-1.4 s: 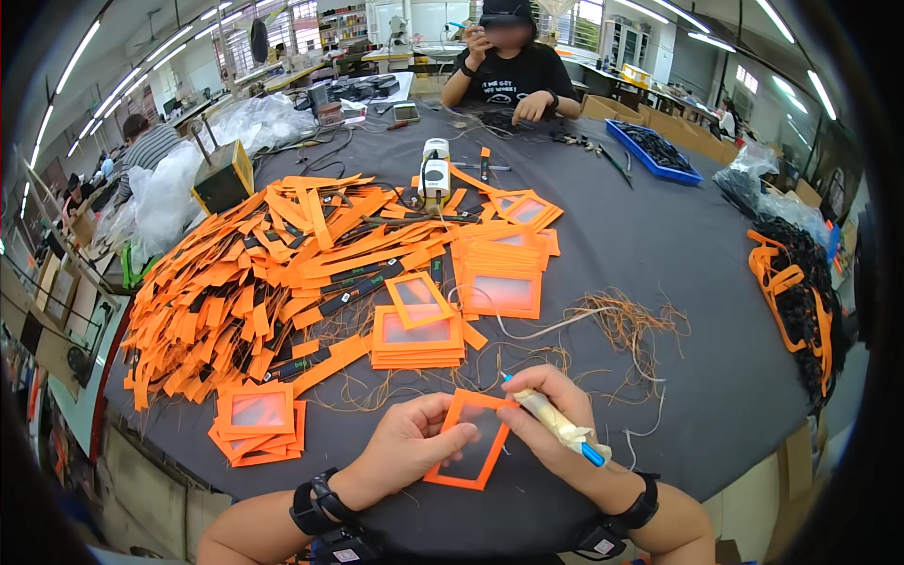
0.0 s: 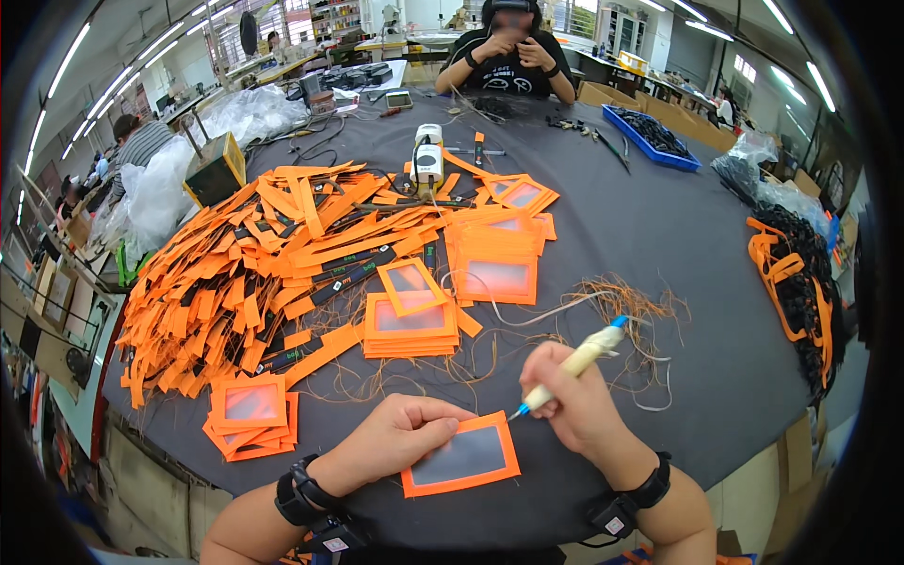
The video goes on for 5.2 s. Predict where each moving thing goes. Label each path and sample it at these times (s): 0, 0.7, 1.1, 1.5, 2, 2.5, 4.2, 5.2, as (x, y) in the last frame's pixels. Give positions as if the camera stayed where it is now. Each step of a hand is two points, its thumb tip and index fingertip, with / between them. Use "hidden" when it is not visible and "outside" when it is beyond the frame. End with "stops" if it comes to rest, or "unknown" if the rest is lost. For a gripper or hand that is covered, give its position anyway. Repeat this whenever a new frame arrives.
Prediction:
orange-framed clear card holder: (459, 455) (457, 464) (458, 465) (458, 464) (457, 465) (458, 465) (458, 466) (472, 411)
tape-wrapped blue soldering iron: (572, 366) (550, 375) (547, 376) (545, 377) (546, 377) (545, 378) (551, 377) (555, 377)
left hand: (458, 424)/(475, 422) (458, 434)/(478, 430) (454, 436)/(475, 433) (455, 436)/(477, 432) (456, 437)/(477, 434) (456, 436)/(476, 434) (456, 436)/(476, 434) (451, 403)/(455, 395)
right hand: (534, 363)/(532, 374) (508, 382)/(523, 388) unknown

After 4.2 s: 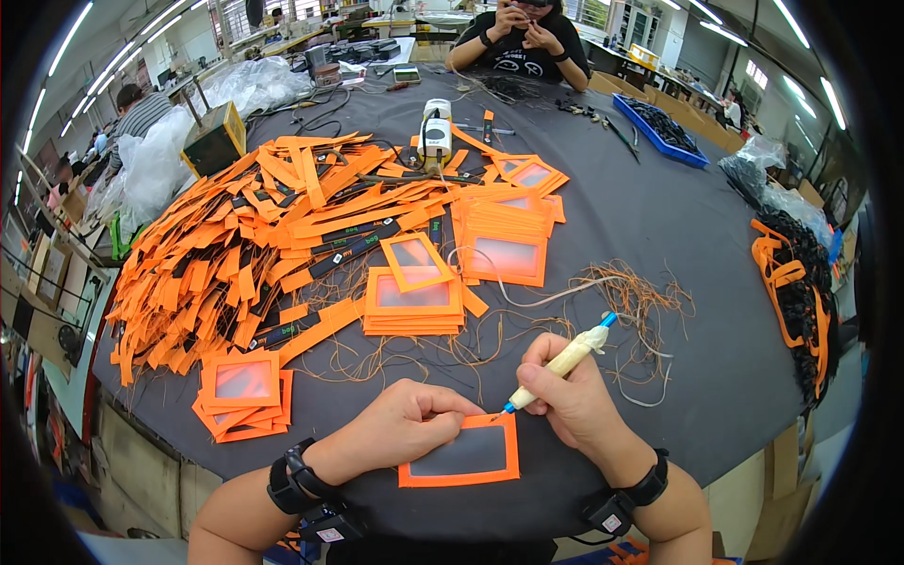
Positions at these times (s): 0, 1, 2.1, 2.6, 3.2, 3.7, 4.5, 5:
orange-framed clear card holder: (459, 452) (478, 395) (507, 363) (486, 370) (472, 362) (464, 345) (235, 380) (232, 384)
tape-wrapped blue soldering iron: (562, 363) (566, 363) (594, 348) (591, 341) (570, 354) (580, 347) (628, 340) (637, 311)
left hand: (460, 421)/(481, 419) (456, 386)/(461, 378) (464, 398)/(479, 396) (433, 368)/(444, 333) (421, 358)/(415, 311) (412, 345)/(426, 325) (201, 382)/(192, 358) (411, 293)/(413, 270)
right hand: (520, 370)/(534, 375) (522, 362)/(539, 326) (547, 343)/(569, 314) (548, 349)/(569, 305) (531, 364)/(547, 323) (549, 343)/(555, 315) (601, 326)/(603, 304) (624, 293)/(602, 281)

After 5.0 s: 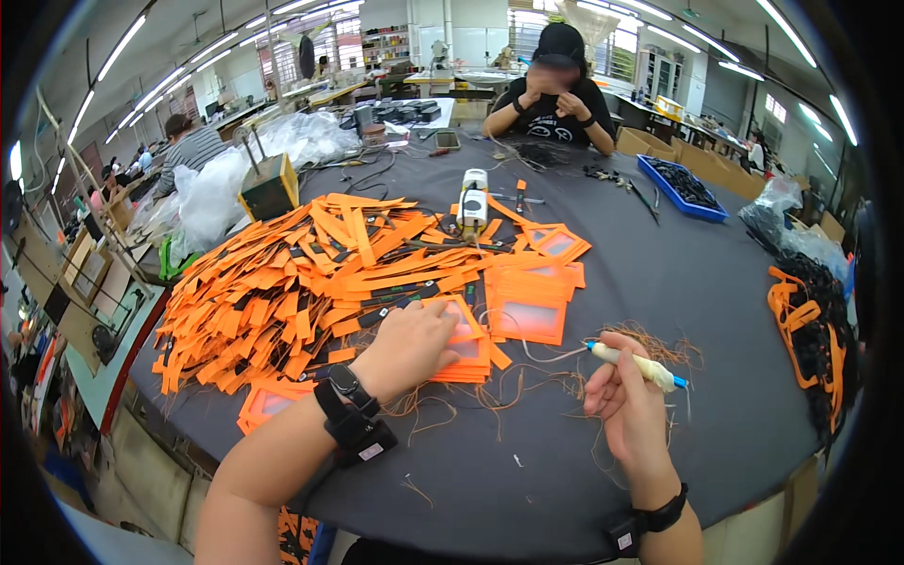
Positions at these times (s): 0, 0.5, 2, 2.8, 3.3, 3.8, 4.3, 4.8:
orange-framed clear card holder: (453, 319) (483, 409) (484, 463) (484, 463) (484, 463) (484, 464) (484, 463) (477, 479)
tape-wrapped blue soldering iron: (636, 364) (603, 402) (585, 397) (584, 398) (584, 397) (585, 396) stops
left hand: (445, 346)/(448, 326) (472, 382)/(478, 377) (496, 435)/(504, 441) (497, 441)/(504, 443) (497, 439)/(508, 439) (497, 438)/(509, 439) (496, 438)/(508, 438) (494, 417)/(499, 412)
right hand: (624, 350)/(606, 340) (556, 411)/(580, 369) (569, 392)/(560, 394) (567, 392)/(558, 396) (567, 393)/(559, 395) (566, 395)/(558, 396) (574, 390)/(565, 394) (575, 390)/(568, 389)

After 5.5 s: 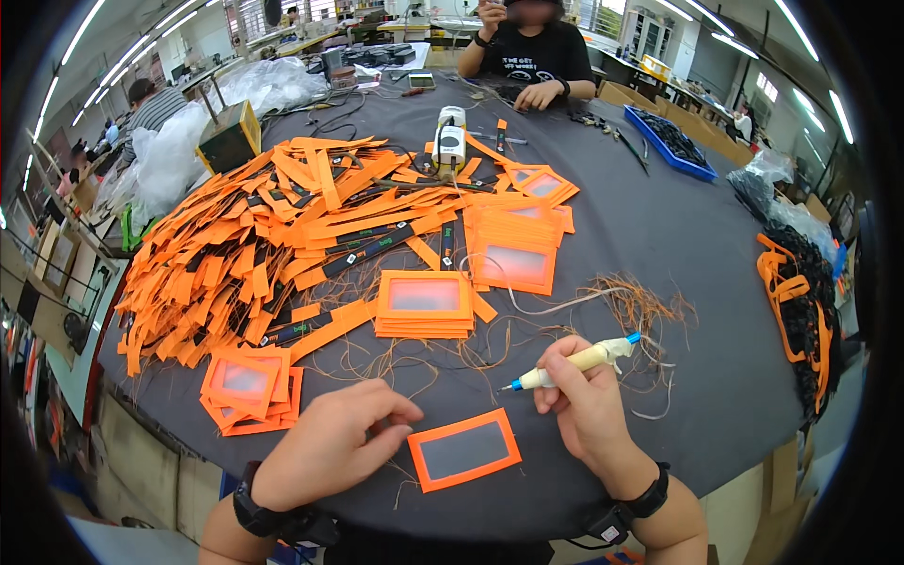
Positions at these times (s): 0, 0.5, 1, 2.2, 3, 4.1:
tape-wrapped blue soldering iron: (575, 363) (567, 388) (523, 419) (498, 433) (528, 432) (533, 457)
left hand: (404, 431)/(411, 415) (448, 436)/(457, 424) (390, 451)/(395, 434) unknown
right hand: (549, 359)/(547, 362) (539, 393)/(532, 384) (474, 428)/(472, 418) (450, 439)/(458, 431) (482, 439)/(490, 437) (481, 467)/(491, 463)

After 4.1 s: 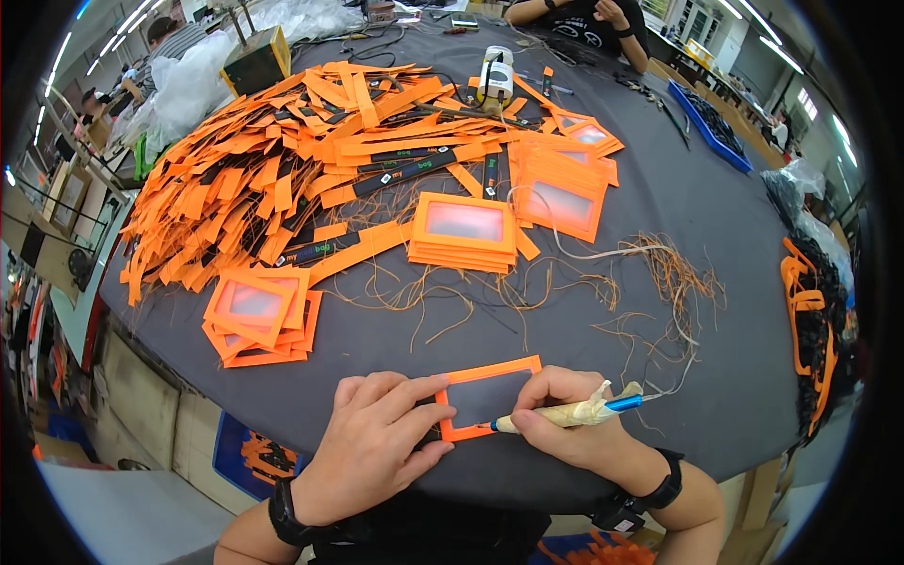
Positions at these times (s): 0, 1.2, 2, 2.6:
tape-wrapped blue soldering iron: (568, 414) (569, 414) (549, 427) (551, 425)
right hand: (512, 420)/(522, 417) (513, 422)/(521, 416) (492, 439)/(504, 428) (496, 439)/(508, 427)

